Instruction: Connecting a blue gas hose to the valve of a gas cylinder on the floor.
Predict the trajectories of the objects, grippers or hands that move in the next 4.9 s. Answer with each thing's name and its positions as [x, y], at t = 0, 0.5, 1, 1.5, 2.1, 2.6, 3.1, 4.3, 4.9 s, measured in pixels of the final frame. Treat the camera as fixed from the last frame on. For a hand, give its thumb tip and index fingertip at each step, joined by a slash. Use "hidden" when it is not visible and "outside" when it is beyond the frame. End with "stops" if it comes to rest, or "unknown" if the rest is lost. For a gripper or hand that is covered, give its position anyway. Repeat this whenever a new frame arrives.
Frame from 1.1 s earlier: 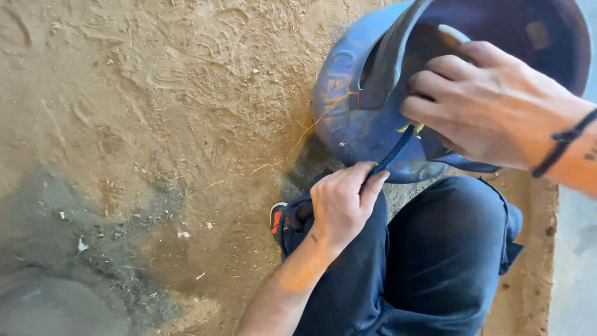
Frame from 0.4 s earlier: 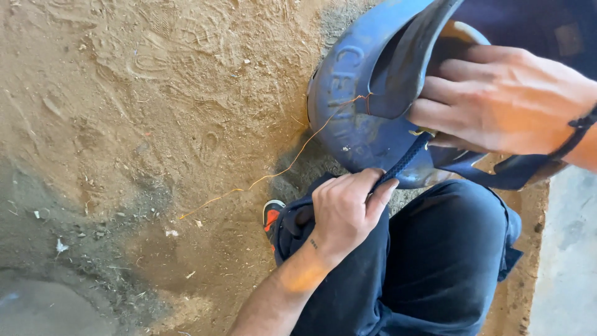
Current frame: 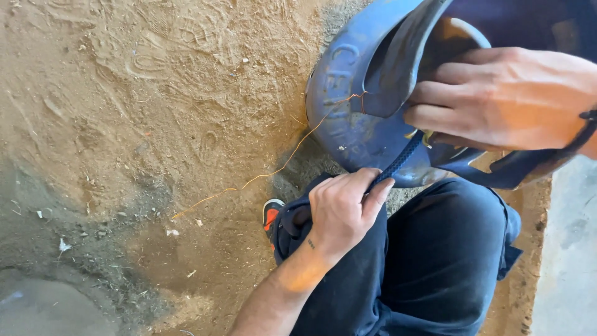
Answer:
right hand: [431, 125]/[424, 117] [431, 142]/[432, 119] [425, 121]/[436, 114] [430, 135]/[431, 118] [441, 142]/[406, 115] [437, 149]/[408, 97] [431, 140]/[428, 109] [442, 157]/[413, 97] [433, 131]/[427, 108]

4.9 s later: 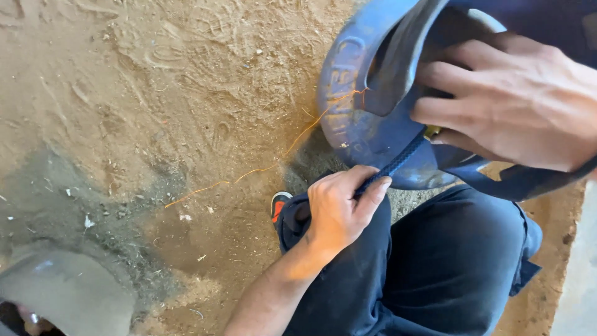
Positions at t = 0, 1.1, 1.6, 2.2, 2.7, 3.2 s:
blue braided gas hose with brass fitting: [401, 158] [400, 162] [392, 169] [392, 167] [410, 146] [418, 139]
left hand: [385, 180]/[377, 178] [391, 182]/[379, 180] [389, 186]/[380, 184] [384, 184]/[381, 181] [417, 161]/[414, 121] [443, 145]/[446, 149]
right hand: [438, 132]/[431, 108] [410, 139]/[447, 123] [400, 162]/[429, 112] [414, 142]/[411, 120] [437, 148]/[431, 115] [422, 112]/[437, 106]

